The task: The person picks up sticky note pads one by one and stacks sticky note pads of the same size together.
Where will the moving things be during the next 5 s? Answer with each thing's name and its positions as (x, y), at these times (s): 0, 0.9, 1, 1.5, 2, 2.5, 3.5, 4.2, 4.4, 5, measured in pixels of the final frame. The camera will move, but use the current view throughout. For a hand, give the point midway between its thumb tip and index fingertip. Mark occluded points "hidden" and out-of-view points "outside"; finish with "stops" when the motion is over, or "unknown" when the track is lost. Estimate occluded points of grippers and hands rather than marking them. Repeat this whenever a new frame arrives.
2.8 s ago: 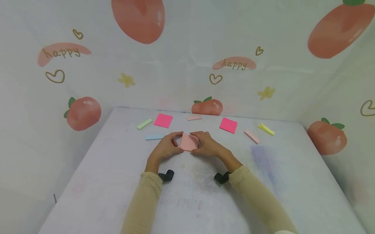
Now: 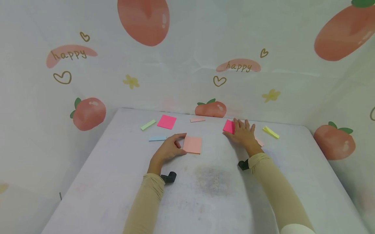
hot pink square sticky note pad: (231, 127) (229, 128) (229, 128) (228, 129) (227, 131) (225, 131) (224, 136) (222, 138) (222, 138) (217, 135)
right hand: (229, 126) (228, 129) (228, 130) (228, 130) (226, 133) (225, 133) (225, 135) (222, 136) (222, 136) (216, 132)

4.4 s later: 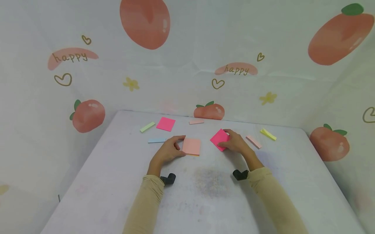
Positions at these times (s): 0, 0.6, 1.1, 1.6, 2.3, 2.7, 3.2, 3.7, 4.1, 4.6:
hot pink square sticky note pad: (221, 140) (216, 137) (210, 138) (207, 138) (203, 137) (198, 138) (197, 141) (194, 144) stops
right hand: (221, 138) (214, 134) (208, 136) (204, 136) (205, 133) (199, 134) (198, 138) (196, 143) (194, 144) (193, 146)

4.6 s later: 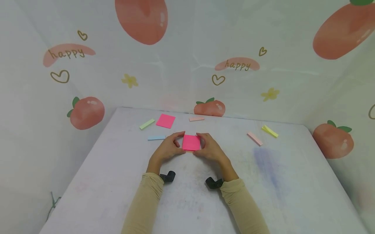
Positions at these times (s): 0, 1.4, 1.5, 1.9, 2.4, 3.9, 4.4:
left hand: (183, 142) (178, 124) (176, 122) (169, 117) (170, 118) (170, 122) (170, 123)

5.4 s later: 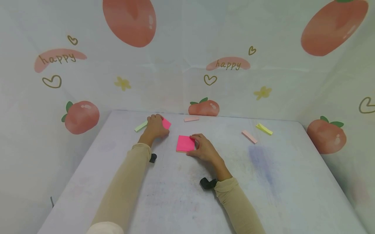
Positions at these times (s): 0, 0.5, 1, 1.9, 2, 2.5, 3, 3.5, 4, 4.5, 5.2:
hot pink square sticky note pad: (165, 124) (167, 122) (171, 123) (176, 128) (176, 128) (179, 135) (180, 136) (183, 137) stops
left hand: (162, 126) (164, 121) (169, 124) (174, 127) (174, 127) (174, 129) (174, 130) (178, 132) stops
right hand: (186, 146) (186, 146) (187, 146) (186, 146) (186, 146) (186, 146) (187, 145) (187, 139) (186, 141) (188, 139) (189, 135)

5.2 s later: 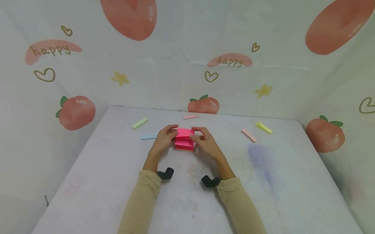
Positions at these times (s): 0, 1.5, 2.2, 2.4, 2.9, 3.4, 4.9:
left hand: (176, 129) (177, 135) (178, 136) (178, 136) (176, 133) (162, 130) (138, 134)
right hand: (189, 133) (188, 142) (188, 142) (188, 142) (188, 142) (188, 139) (150, 135)

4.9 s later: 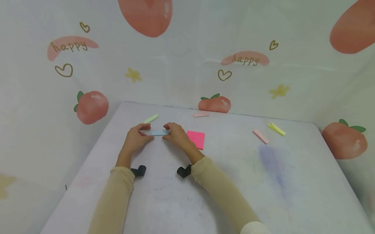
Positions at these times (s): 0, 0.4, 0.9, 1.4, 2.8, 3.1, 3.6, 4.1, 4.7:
light blue narrow sticky note pad: (156, 133) (156, 133) (157, 135) (160, 133) (192, 128) stops
left hand: (149, 131) (148, 131) (149, 133) (153, 131) (185, 126) (188, 126) (187, 126) stops
right hand: (161, 132) (162, 133) (161, 135) (163, 133) (190, 131) (192, 132) (193, 131) (196, 127) (193, 129)

